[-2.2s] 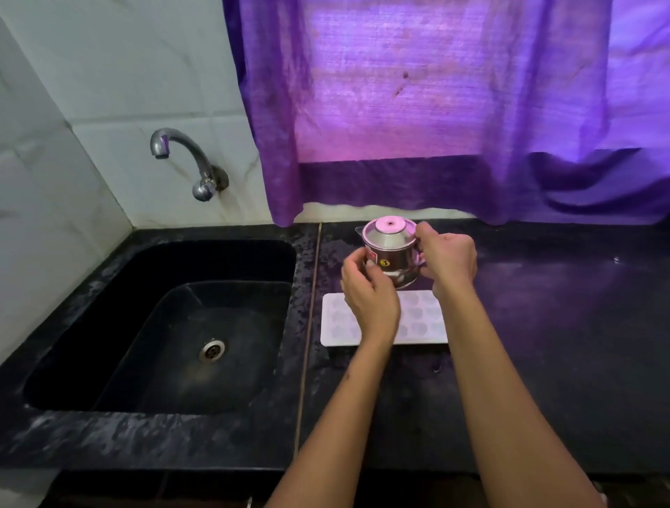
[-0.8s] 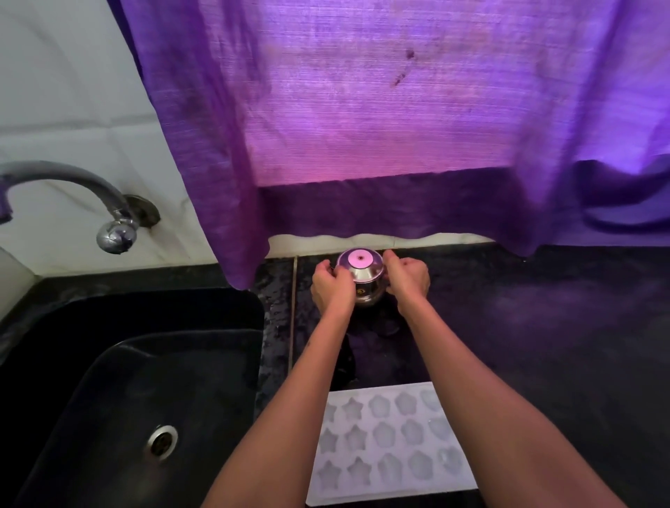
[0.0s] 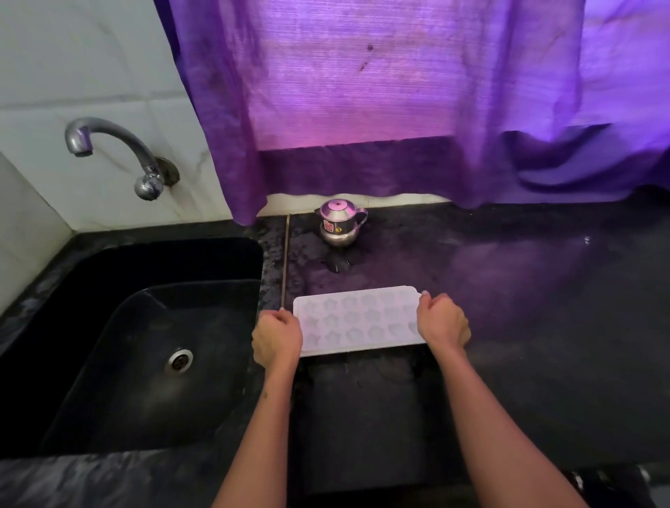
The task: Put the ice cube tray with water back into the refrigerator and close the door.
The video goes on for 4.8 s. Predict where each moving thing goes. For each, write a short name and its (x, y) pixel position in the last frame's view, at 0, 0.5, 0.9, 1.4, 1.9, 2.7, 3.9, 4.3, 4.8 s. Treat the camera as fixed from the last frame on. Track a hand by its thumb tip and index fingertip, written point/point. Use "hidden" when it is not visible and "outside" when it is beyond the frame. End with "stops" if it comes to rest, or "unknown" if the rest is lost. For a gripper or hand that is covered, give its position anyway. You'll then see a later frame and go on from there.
white ice cube tray: (359, 320) (354, 319) (297, 313) (139, 417) outside hidden hidden hidden hidden
left hand: (281, 310)/(281, 315) (284, 328)/(290, 322) (217, 333)/(225, 326) outside unknown
right hand: (429, 292)/(436, 308) (423, 299)/(422, 317) (370, 283)/(367, 303) (221, 324)/(230, 342) outside unknown

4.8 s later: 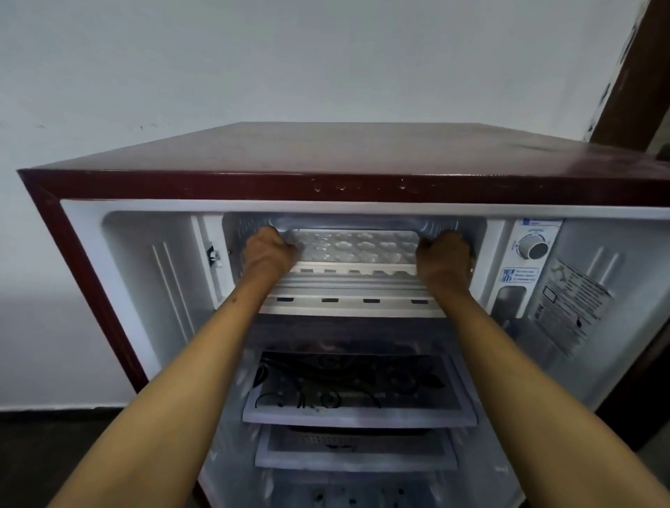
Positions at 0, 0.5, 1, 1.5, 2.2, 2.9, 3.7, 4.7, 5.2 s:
left hand: (296, 231)/(279, 246) (298, 242)/(282, 255) (297, 244)/(301, 262) (328, 421)/(305, 391) unknown
right hand: (430, 237)/(428, 250) (419, 243)/(424, 249) (412, 254)/(424, 252) (434, 392)/(443, 369) unknown

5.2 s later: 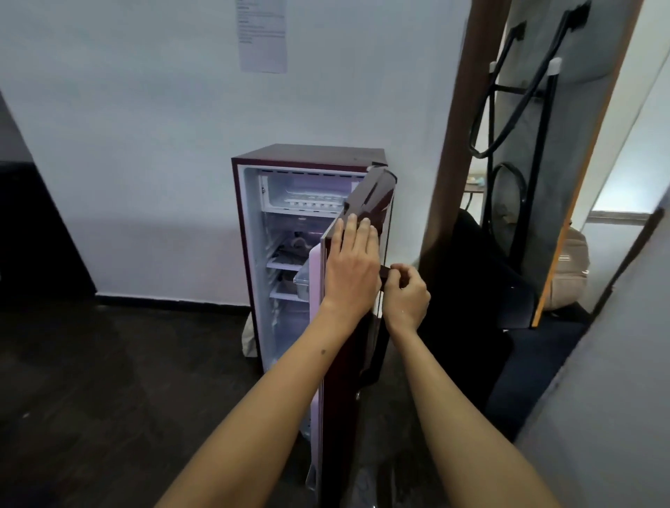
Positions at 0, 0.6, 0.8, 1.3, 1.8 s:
maroon refrigerator door: (351, 335) (294, 290) (281, 275) (262, 252) (268, 239)
left hand: (362, 264)/(361, 237) (265, 233)/(261, 202) (248, 223)/(242, 188) (221, 193)/(221, 172) (225, 180)/(225, 164)
right hand: (397, 269)/(391, 267) (278, 249)/(288, 245) (251, 240)/(265, 236) (223, 219)/(235, 213) (223, 204)/(234, 208)

